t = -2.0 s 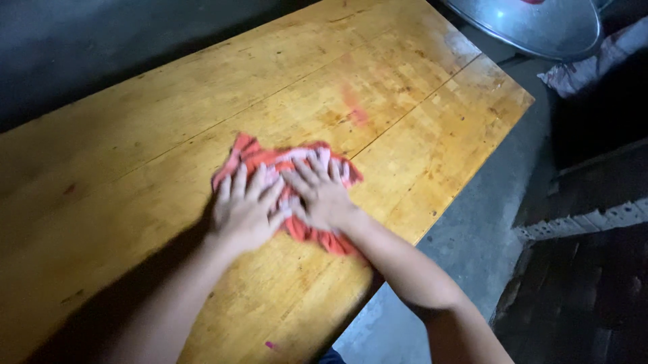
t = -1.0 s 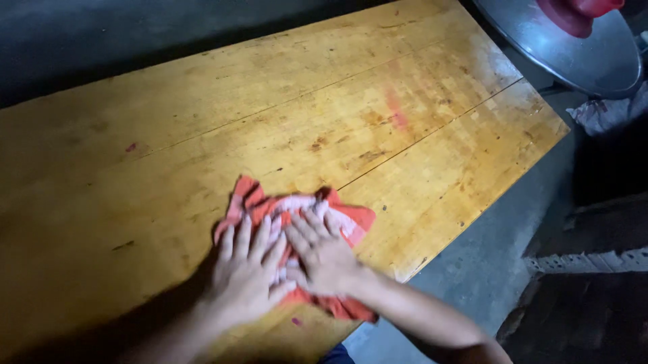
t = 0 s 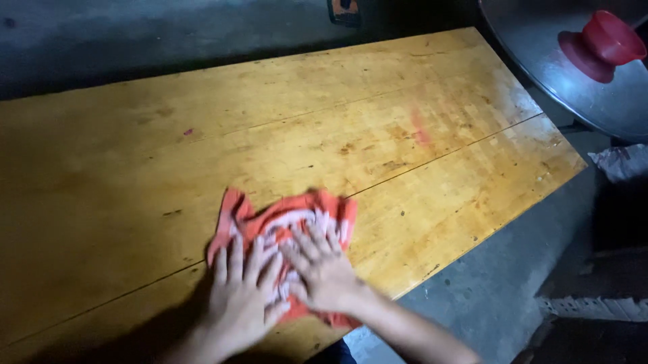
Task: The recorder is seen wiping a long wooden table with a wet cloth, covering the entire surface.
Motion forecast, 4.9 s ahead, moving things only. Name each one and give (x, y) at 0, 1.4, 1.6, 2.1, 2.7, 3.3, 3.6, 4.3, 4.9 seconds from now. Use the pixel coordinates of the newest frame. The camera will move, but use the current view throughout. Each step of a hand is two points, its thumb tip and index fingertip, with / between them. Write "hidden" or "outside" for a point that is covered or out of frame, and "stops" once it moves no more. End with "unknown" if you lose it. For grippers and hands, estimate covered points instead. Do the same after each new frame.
orange and white striped cloth: (287, 251) (258, 278) (257, 280) (211, 167) (221, 280) (177, 202) (167, 201) (123, 317) (102, 303)
left hand: (286, 303)/(277, 252) (256, 314)/(248, 281) (258, 320)/(244, 278) (215, 195)/(195, 154) (233, 330)/(214, 281) (177, 236)/(156, 193) (172, 235)/(146, 196) (131, 353)/(102, 322) (106, 351)/(76, 319)
right hand: (289, 285)/(286, 245) (269, 317)/(258, 270) (259, 322)/(252, 271) (209, 181)/(204, 152) (235, 315)/(218, 276) (173, 220)/(172, 185) (171, 220)/(161, 188) (162, 351)/(129, 310) (123, 327)/(92, 300)

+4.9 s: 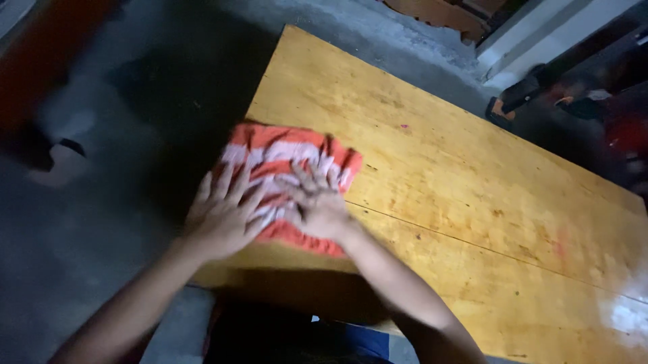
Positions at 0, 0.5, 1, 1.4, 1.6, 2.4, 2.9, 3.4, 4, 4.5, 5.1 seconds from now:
orange and white striped cloth: (283, 186) (324, 274) (392, 291) (306, 263) (302, 270) (477, 317) (417, 242) (450, 297) (470, 216) (415, 226) (410, 230)
left hand: (266, 218)/(263, 183) (315, 300)/(322, 281) (378, 337)/(389, 288) (268, 292)/(276, 267) (276, 296)/(280, 273) (462, 354)/(478, 310) (391, 260)/(404, 225) (429, 327)/(448, 286) (460, 230)/(466, 199) (386, 261)/(395, 220) (406, 254)/(420, 218)
right hand: (281, 211)/(278, 179) (334, 334)/(337, 297) (379, 333)/(392, 299) (303, 314)/(303, 283) (316, 330)/(312, 300) (461, 341)/(482, 313) (403, 249)/(424, 224) (444, 329)/(456, 298) (458, 216)/(476, 200) (419, 264)/(426, 233) (413, 267)/(423, 235)

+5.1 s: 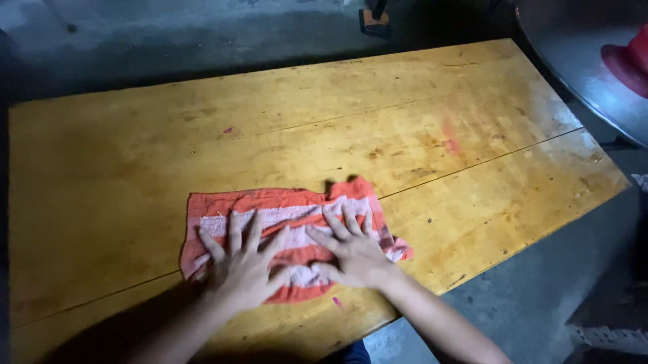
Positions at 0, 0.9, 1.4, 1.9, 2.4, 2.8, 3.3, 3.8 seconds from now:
orange and white striped cloth: (288, 240) (257, 160) (241, 229) (179, 137) (212, 242) (192, 239) (184, 113) (233, 95)
left hand: (293, 270)/(290, 221) (251, 170)/(237, 144) (246, 242)/(231, 198) (172, 140)/(148, 114) (209, 273)/(197, 230) (193, 250)/(182, 214) (178, 108)/(152, 80) (219, 87)/(211, 66)
right hand: (313, 273)/(308, 231) (264, 171)/(269, 147) (254, 256)/(246, 213) (184, 147)/(191, 111) (229, 268)/(221, 221) (200, 258)/(191, 210) (183, 107)/(188, 83) (238, 85)/(250, 62)

